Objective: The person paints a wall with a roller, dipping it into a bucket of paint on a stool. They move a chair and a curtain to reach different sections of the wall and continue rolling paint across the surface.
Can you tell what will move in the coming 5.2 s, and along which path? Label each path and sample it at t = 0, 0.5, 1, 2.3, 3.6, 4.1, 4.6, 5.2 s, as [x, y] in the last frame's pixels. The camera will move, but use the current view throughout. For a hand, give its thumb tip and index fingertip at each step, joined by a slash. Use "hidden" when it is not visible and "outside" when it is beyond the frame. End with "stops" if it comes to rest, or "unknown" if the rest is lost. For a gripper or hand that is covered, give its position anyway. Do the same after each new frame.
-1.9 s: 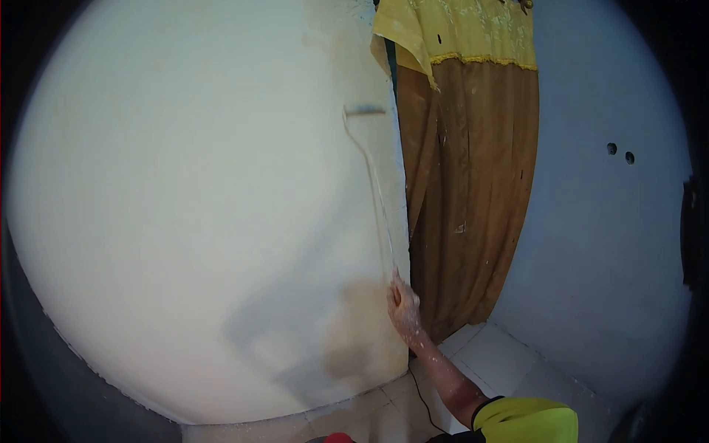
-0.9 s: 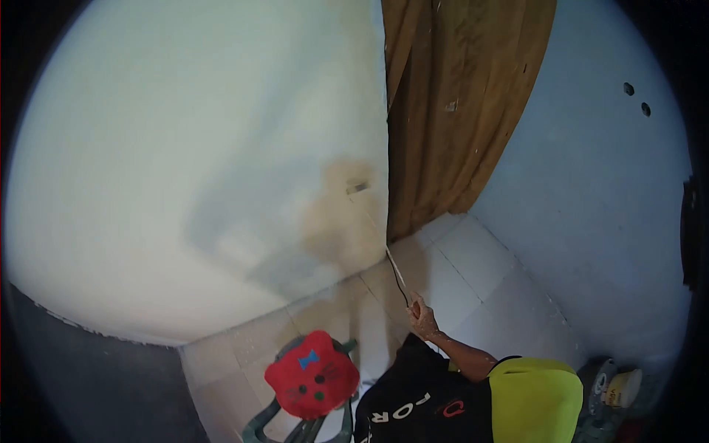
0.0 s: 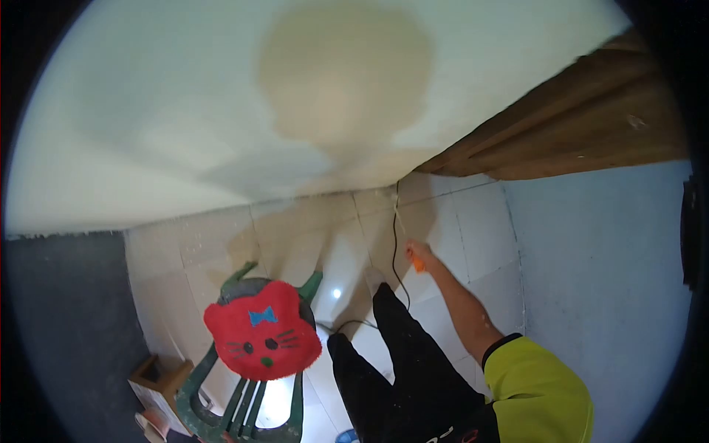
paint roller with orange handle: [404, 230] [403, 216] [395, 221] [400, 217] [393, 214] hidden hidden [380, 255]
right hand: [403, 246]/[404, 248] [407, 233]/[411, 237] [399, 240]/[399, 239] [409, 232]/[409, 232] [391, 226]/[393, 226] unknown

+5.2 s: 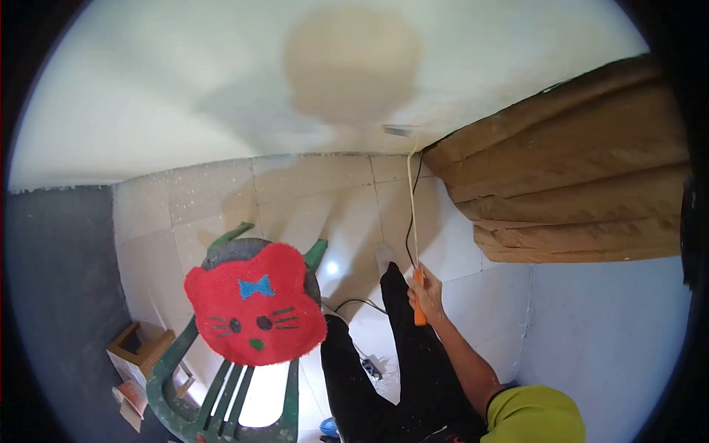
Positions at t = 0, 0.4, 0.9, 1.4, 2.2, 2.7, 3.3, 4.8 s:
paint roller with orange handle: [414, 221] [418, 333] [433, 375] [429, 284] [430, 207] [418, 205] [399, 201] [415, 172]
brown curtain with yellow top: [571, 172] [571, 172] [571, 172] [571, 172] [571, 172] [571, 172] [581, 134] [571, 153]
left hand: [199, 437]/outside outside [203, 442]/[185, 437] outside/[131, 435] outside [610, 119]/[633, 135] [583, 125]/[611, 125] [581, 146]/[605, 135]
right hand: [406, 278]/[409, 272] [401, 372]/[405, 360] [416, 405]/[418, 400] [410, 300]/[409, 306] [415, 215]/[412, 216] [396, 218]/[396, 218] [382, 204]/[373, 211] [410, 164]/[407, 167]

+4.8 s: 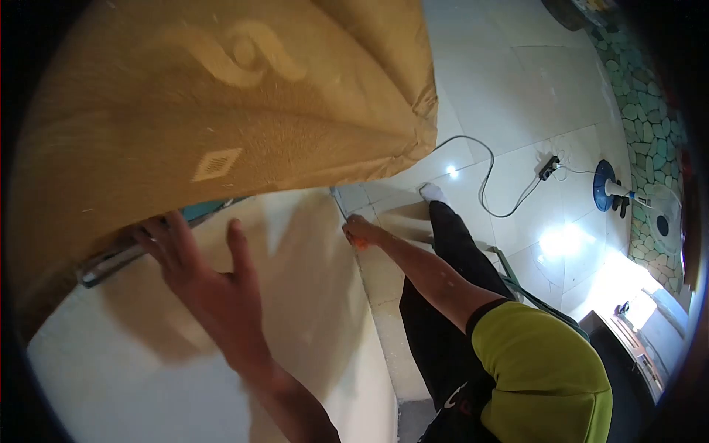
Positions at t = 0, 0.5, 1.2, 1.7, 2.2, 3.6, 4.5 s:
paint roller with orange handle: [350, 224] [489, 277] [614, 270] [609, 305] [621, 335] [597, 433] [578, 425]
left hand: [232, 226]/[165, 200] [390, 342]/[362, 322] [512, 198]/[493, 178] [569, 149]/[558, 140] [640, 178]/[636, 176] [614, 336]/[613, 333] [603, 377]/[601, 375]
right hand: [343, 231]/[348, 237] [513, 298]/[500, 292] [605, 288]/[600, 281] [610, 301]/[599, 304] [625, 331]/[614, 332] [603, 431]/[598, 436] [580, 424]/[577, 425]

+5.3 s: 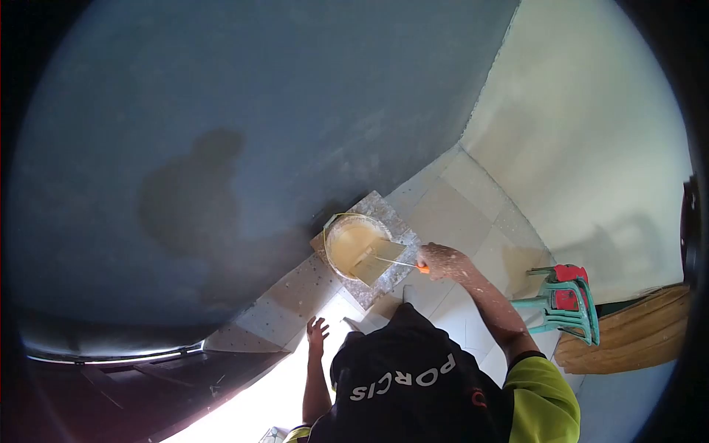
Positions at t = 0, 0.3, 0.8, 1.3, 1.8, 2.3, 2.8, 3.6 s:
paint roller with orange handle: [393, 262] [413, 264] [430, 261] [427, 261] [423, 264] [412, 262] stops
left hand: [317, 321]/[313, 317] [325, 325]/[324, 322] [331, 324]/[332, 322] stops
right hand: [434, 273]/[424, 268] [457, 273]/[449, 269] [472, 274]/[463, 269] [470, 275]/[462, 271] [463, 279]/[454, 274] [455, 277]/[446, 270] [457, 286]/[444, 273] [457, 310]/[446, 296]

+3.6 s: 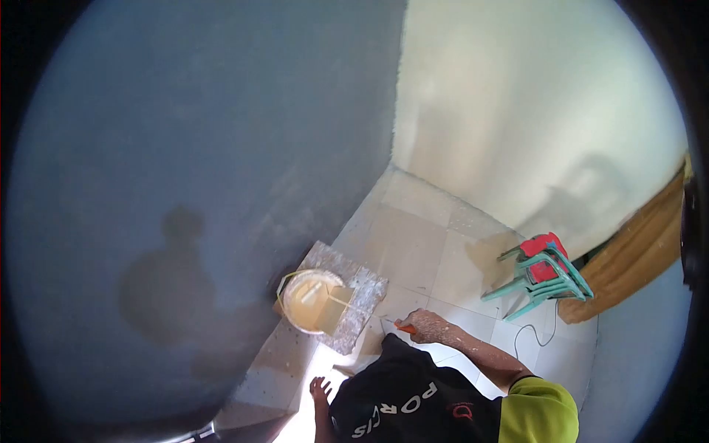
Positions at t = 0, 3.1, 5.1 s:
paint roller with orange handle: [357, 309] [389, 334] hidden
left hand: [316, 379]/[313, 376] [342, 375]/[338, 369] unknown
right hand: [413, 337]/[398, 326] [436, 366]/[418, 352] unknown

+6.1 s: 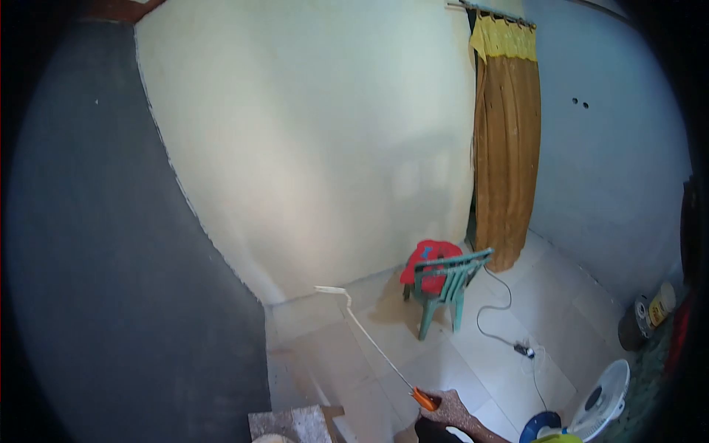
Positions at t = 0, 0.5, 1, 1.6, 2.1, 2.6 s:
paint roller with orange handle: [379, 350] [430, 254] [432, 225] [415, 204] [410, 174] [417, 127]
green plastic chair with red cat cushion: [441, 279] [441, 279] [441, 265] [429, 257] [408, 198] [408, 198]
left hand: outside/[356, 442] [399, 328]/[378, 308] [420, 268]/[418, 251] [418, 289]/[424, 276] [334, 210]/[329, 205] [325, 167]/[316, 155]
right hand: [420, 413]/[418, 391] [465, 316]/[463, 298] [444, 276]/[449, 259] [405, 240]/[415, 231] [402, 215]/[409, 203] [414, 178]/[421, 167]

